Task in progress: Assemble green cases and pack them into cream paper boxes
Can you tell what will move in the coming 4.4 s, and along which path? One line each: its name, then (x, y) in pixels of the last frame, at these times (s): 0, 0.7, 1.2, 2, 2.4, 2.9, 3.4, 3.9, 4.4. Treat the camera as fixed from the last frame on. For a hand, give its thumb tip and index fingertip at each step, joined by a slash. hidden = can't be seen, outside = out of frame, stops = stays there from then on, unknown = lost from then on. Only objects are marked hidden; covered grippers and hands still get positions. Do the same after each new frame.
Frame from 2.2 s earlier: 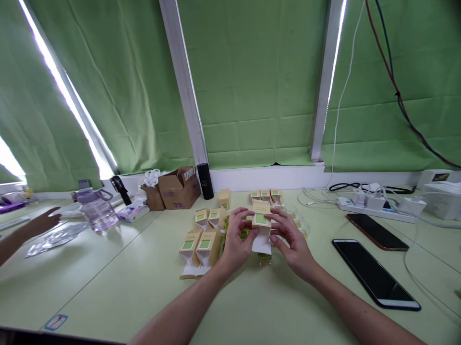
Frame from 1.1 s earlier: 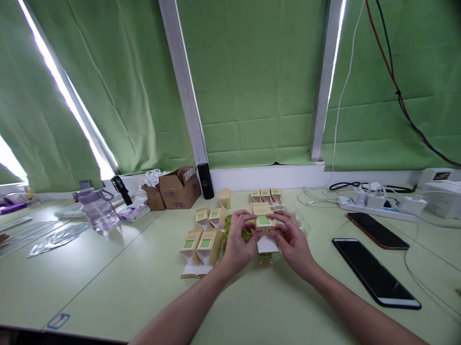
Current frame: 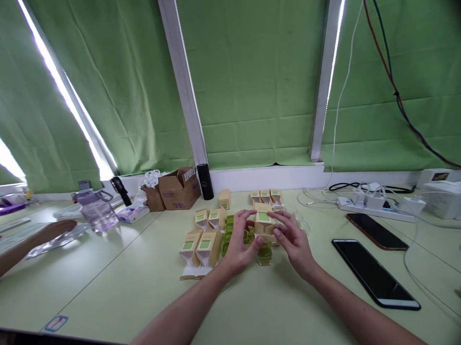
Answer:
cream paper box: (264, 220) (261, 219) (261, 220) (263, 220) (263, 220) (262, 221) (262, 220) (263, 212) (249, 215)
left hand: (263, 238)/(257, 214) (258, 231)/(253, 216) (257, 229)/(252, 217) (262, 233)/(258, 217) (261, 232)/(258, 218) (260, 232)/(258, 221) (255, 229)/(258, 216) (255, 228)/(255, 209) (254, 222)/(241, 207)
right hand: (276, 228)/(270, 215) (273, 235)/(267, 219) (272, 237)/(266, 220) (271, 234)/(268, 219) (271, 232)/(267, 219) (272, 231)/(267, 220) (272, 231)/(267, 217) (268, 240)/(265, 214) (272, 241)/(263, 224)

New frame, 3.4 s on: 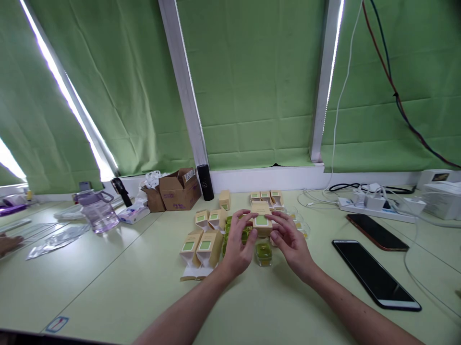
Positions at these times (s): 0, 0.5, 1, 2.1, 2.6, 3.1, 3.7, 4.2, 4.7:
cream paper box: (262, 220) (263, 213) (249, 215) (252, 251) (252, 250) (254, 256) (260, 257) stops
green case with clear cover: (264, 254) (264, 254) (264, 254) (270, 252) (269, 251) (270, 250) (275, 221) (264, 230) (266, 233)
left hand: (255, 230)/(258, 217) (255, 228)/(255, 210) (254, 222)/(242, 207) (253, 258)/(250, 235) (246, 245)/(253, 243) (247, 237)/(252, 228) (252, 239)/(253, 225) (253, 241)/(254, 227) (248, 244)/(254, 225)
right hand: (272, 231)/(267, 218) (268, 241)/(265, 215) (272, 242)/(263, 225) (276, 259)/(274, 252) (275, 259)/(273, 250) (275, 258)/(272, 249) (279, 227)/(278, 212) (271, 237)/(265, 221) (272, 239)/(265, 226)

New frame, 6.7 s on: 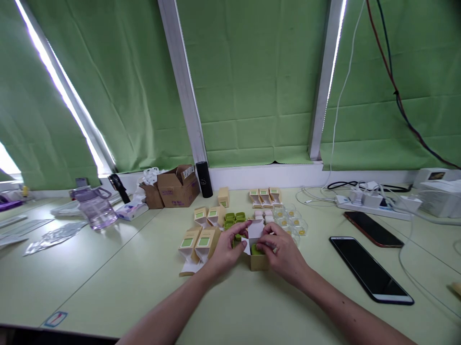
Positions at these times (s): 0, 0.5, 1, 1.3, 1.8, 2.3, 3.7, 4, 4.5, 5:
left hand: (247, 243)/(251, 222) (247, 240)/(251, 222) (248, 238)/(251, 224) (251, 238)/(250, 227) (257, 241)/(249, 227) (257, 243)/(248, 229) (253, 245)/(249, 243) (253, 245)/(249, 243) (250, 246)/(251, 245) (248, 252)/(250, 254)
right hand: (261, 243)/(259, 251) (270, 231)/(264, 233) (267, 229)/(268, 225) (266, 233)/(267, 225) (263, 236)/(265, 225) (262, 239)/(264, 226) (265, 244)/(262, 233) (265, 244)/(264, 241) (265, 247)/(266, 248) (267, 250)/(267, 253)

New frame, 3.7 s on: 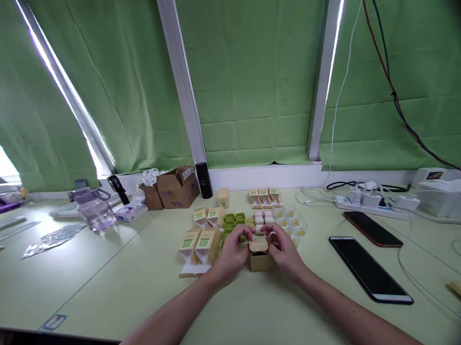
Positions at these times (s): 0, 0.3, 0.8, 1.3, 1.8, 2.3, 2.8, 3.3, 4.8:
cream paper box: (259, 257) (259, 257) (259, 259) (259, 259) (258, 257) (257, 257) (259, 256) (258, 253) (262, 247)
left hand: (253, 245)/(249, 243) (253, 245)/(249, 244) (250, 247)/(251, 245) (248, 252)/(250, 254) (248, 255)/(249, 259) (248, 258)/(248, 263) (246, 240)/(248, 247) (243, 240)/(249, 234) (260, 255)/(265, 230)
right hand: (265, 244)/(262, 233) (265, 244)/(264, 241) (266, 247)/(266, 248) (268, 251)/(268, 254) (268, 255)/(269, 260) (268, 259)/(270, 264) (272, 259)/(260, 241) (271, 252)/(261, 235) (275, 233)/(271, 225)

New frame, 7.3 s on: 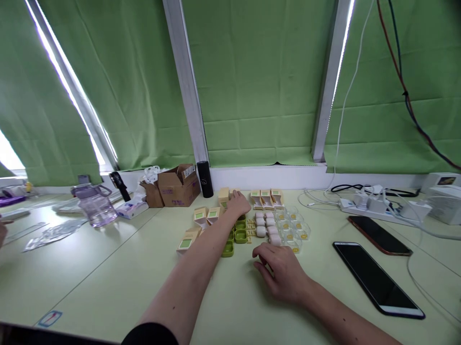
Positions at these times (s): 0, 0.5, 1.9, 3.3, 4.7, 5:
green case shell: (228, 249) (228, 249) (227, 250) (261, 237) (262, 233) (263, 231)
left hand: (249, 204)/(242, 192) (248, 201)/(243, 196) (222, 252)/(223, 254) (244, 229)/(253, 217) (259, 231)/(259, 231) (258, 231)/(259, 240)
right hand: (261, 264)/(256, 262) (261, 265)/(256, 263) (261, 266)/(259, 270) (268, 246)/(262, 229) (266, 242)/(262, 222) (265, 241)/(264, 223)

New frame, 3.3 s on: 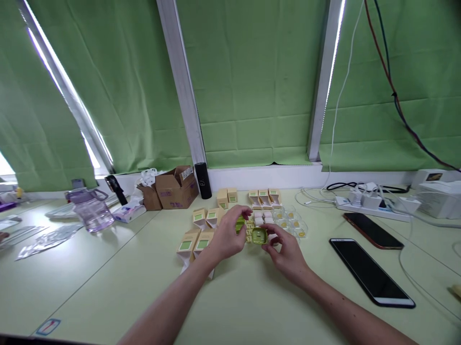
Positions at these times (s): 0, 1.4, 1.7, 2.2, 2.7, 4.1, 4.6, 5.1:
green case shell: (259, 236) (261, 232) (262, 230) (263, 231) (257, 236) (247, 225) (251, 228) (253, 231)
small cream plastic piece: hidden hidden hidden hidden hidden hidden (262, 236) (269, 231)
left hand: (243, 228)/(251, 217) (258, 230)/(258, 230) (256, 230)/(258, 239) (255, 236)/(254, 229) (249, 239)/(263, 226) (252, 235)/(246, 218) (254, 238)/(249, 221) (254, 241)/(251, 223)
right hand: (267, 244)/(260, 228) (265, 241)/(261, 221) (264, 239)/(262, 222) (266, 237)/(263, 224) (263, 236)/(261, 224) (264, 247)/(258, 253) (266, 235)/(261, 233) (273, 226)/(272, 236)

